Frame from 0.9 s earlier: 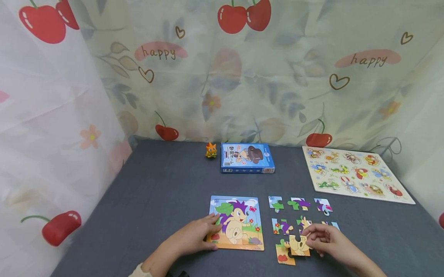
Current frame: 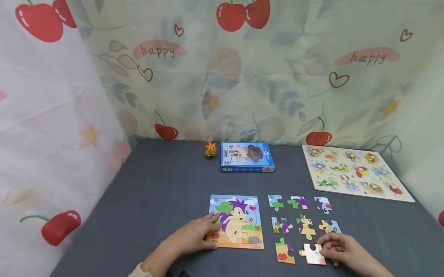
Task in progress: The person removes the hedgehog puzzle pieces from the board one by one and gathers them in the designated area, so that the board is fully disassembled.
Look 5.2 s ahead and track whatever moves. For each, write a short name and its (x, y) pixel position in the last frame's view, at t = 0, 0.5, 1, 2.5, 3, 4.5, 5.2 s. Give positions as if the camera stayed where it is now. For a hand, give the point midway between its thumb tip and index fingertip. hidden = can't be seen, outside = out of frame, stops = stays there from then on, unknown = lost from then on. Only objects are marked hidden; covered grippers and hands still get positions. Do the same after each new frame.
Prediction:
green and orange corner puzzle piece: (253, 239) (253, 239) (253, 239) (253, 239) (253, 238) (253, 234) (281, 235)
left hand: (222, 233) (222, 234) (222, 233) (235, 237) stops
right hand: (315, 243) (314, 246) (313, 249) (262, 218) (250, 220) (252, 220) (278, 220)

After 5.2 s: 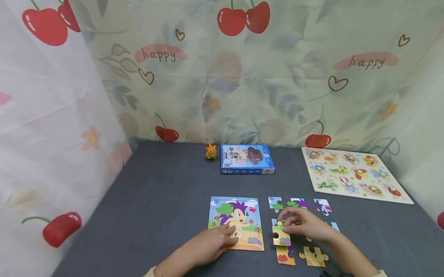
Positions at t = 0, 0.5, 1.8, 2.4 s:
green and orange corner puzzle piece: (282, 236) (307, 239) (343, 257) (343, 258)
right hand: (278, 222) (301, 223) (336, 242) (338, 245)

